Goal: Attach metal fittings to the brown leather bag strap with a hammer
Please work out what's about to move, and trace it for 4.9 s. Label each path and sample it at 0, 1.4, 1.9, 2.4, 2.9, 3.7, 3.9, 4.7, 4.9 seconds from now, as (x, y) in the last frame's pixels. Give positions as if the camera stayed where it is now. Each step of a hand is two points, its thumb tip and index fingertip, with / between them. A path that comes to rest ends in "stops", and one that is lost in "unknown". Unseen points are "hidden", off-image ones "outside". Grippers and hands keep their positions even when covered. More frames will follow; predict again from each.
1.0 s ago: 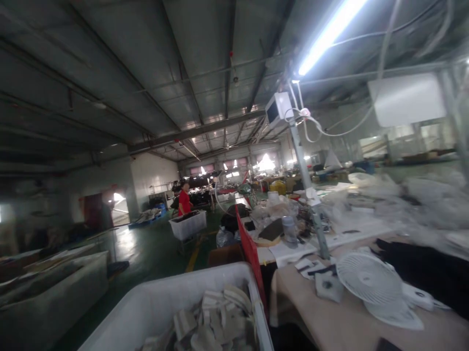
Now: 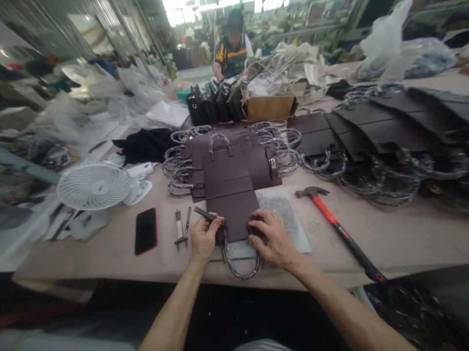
flat dark metal punch: (206, 214) (217, 224) (219, 223) (221, 224) (220, 222) (209, 217) (211, 219) (220, 223) (221, 222)
left hand: (221, 218)/(217, 215) (226, 226)/(228, 223) (228, 225)/(229, 222) (230, 225)/(231, 224) (231, 225)/(230, 223) (222, 220)/(218, 218) (223, 222)/(220, 220) (229, 225)/(232, 223) (230, 224)/(232, 223)
right hand: (252, 236)/(249, 226) (245, 238)/(236, 234) (248, 233)/(241, 226) stops

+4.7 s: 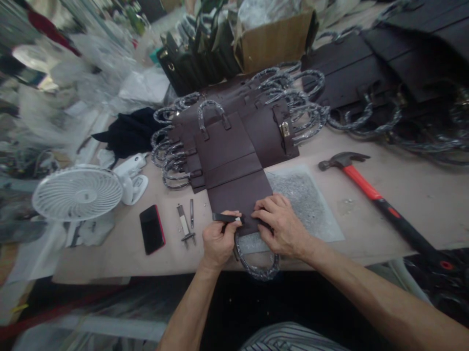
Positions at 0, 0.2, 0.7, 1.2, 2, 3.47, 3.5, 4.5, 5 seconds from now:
red and black claw hammer: (374, 195) (374, 195) (374, 195) (374, 195) (379, 202) (338, 204) (343, 204) (354, 205) (354, 205)
flat dark metal punch: (226, 218) (227, 217) (229, 217) (231, 217) (239, 217) (241, 215) (241, 215) (233, 223) (237, 230)
right hand: (260, 225)/(252, 218) (260, 225)/(252, 219) (259, 225)/(252, 218) (260, 227)/(252, 220) (366, 199)/(375, 204) (328, 206)/(341, 223) (331, 203)/(343, 221) (259, 223)/(256, 215) (259, 222)/(255, 220)

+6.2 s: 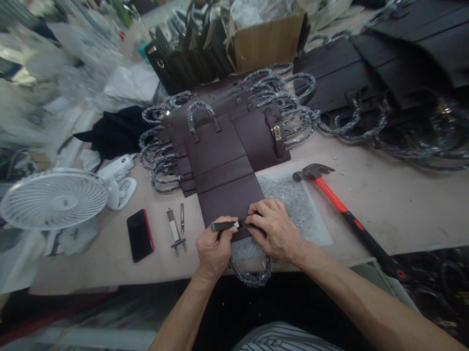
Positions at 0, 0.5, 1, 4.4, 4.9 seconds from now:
red and black claw hammer: (342, 209) (342, 209) (342, 209) (354, 214) (354, 214)
flat dark metal punch: (224, 226) (231, 225) (235, 223) hidden hidden
left hand: (232, 223)/(234, 221) (236, 224)/(240, 221) (240, 224)/(244, 222) unknown
right hand: (249, 227)/(246, 225) (249, 228)/(245, 225) (337, 206)/(345, 198) unknown

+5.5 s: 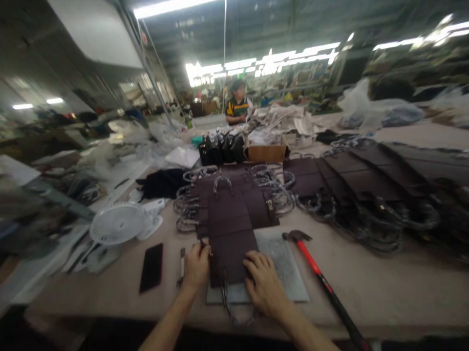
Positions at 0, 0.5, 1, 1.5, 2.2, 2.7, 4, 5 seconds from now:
flat dark metal punch: (202, 245) (197, 250) (197, 259) stops
thin round silver punch: hidden hidden (188, 259) (188, 259) (193, 252) (194, 252) (226, 261) (232, 264)
left hand: (207, 249)/(209, 252) (198, 258)/(195, 260) (180, 257)/(179, 261) (185, 261)/(179, 267) (193, 261)/(189, 267) (189, 265)/(189, 265) (229, 261)/(231, 266) (232, 265)/(235, 269)

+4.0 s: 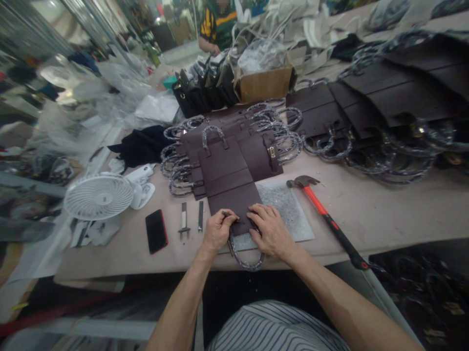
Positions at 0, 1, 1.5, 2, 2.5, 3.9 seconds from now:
red and black claw hammer: (322, 212) (322, 212) (324, 215) (295, 222) (291, 223) (321, 211)
right hand: (252, 230)/(246, 216) (253, 228)/(249, 214) (320, 220)/(324, 222) (287, 227)/(299, 238) (285, 231)/(296, 238) (247, 233)/(244, 213)

